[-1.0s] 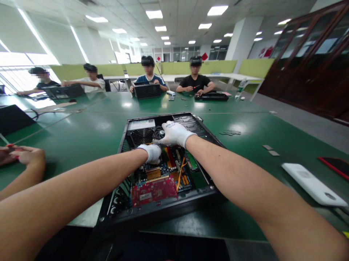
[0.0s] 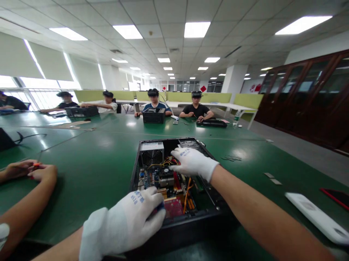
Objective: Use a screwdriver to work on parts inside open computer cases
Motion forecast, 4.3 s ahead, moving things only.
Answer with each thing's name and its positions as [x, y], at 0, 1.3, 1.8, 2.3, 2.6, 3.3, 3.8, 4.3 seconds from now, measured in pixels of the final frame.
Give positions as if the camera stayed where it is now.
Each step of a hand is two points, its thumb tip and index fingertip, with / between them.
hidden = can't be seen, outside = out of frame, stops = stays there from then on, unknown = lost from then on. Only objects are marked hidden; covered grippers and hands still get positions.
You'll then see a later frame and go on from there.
black computer case with red graphics card: [173, 190] [103, 190] [69, 188] [51, 170] stops
black computer case with blue motherboard: [154, 117] [154, 117] [154, 117] [154, 117] [154, 117] [154, 137] [156, 144] [166, 167]
right hand: [171, 169]/[172, 156] [150, 163]/[153, 160] [126, 150]/[130, 161] [153, 155]/[160, 149] [155, 150]/[162, 139] [154, 142]/[158, 134] [155, 147]/[161, 142] [165, 178]/[175, 176]

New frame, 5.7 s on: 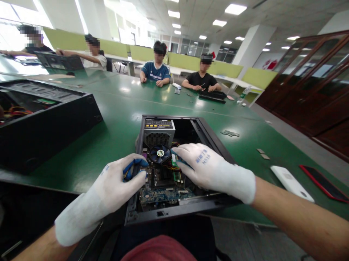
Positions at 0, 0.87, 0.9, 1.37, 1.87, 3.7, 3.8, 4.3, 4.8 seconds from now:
black CPU cooler fan with yellow label: [160, 154] [165, 149] [165, 150] [183, 142] [179, 143] [180, 146] hidden hidden hidden
left hand: [146, 171]/[146, 166] [145, 172]/[145, 165] [145, 172]/[145, 166] [146, 171]/[145, 166] [146, 171]/[145, 166] [146, 170]/[144, 164] [146, 170]/[143, 157] [171, 160]/[174, 125] [168, 158]/[175, 127]
right hand: [179, 164]/[175, 157] [170, 162]/[172, 160] [171, 161]/[174, 159] [184, 150]/[185, 149] [179, 144]/[180, 143] [184, 161]/[183, 157] [176, 155]/[180, 153] [167, 152]/[169, 155] [175, 153]/[180, 154]

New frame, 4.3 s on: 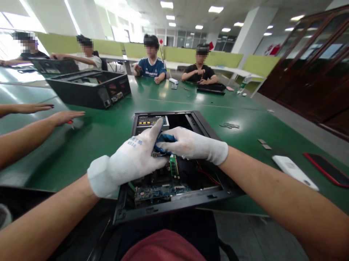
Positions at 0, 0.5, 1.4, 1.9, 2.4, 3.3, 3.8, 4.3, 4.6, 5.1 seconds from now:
black CPU cooler fan with yellow label: hidden hidden [189, 136] [195, 135] [196, 136] [197, 136] [196, 136] stops
left hand: [163, 156]/[164, 120] [161, 155]/[166, 122] [164, 154]/[164, 145] [157, 158]/[159, 153] [157, 158]/[159, 152] stops
right hand: [156, 148]/[159, 152] [165, 149]/[171, 150] [194, 128]/[191, 132] [198, 124]/[201, 132] [198, 125]/[203, 132] [198, 124]/[202, 132] [198, 126]/[201, 133] stops

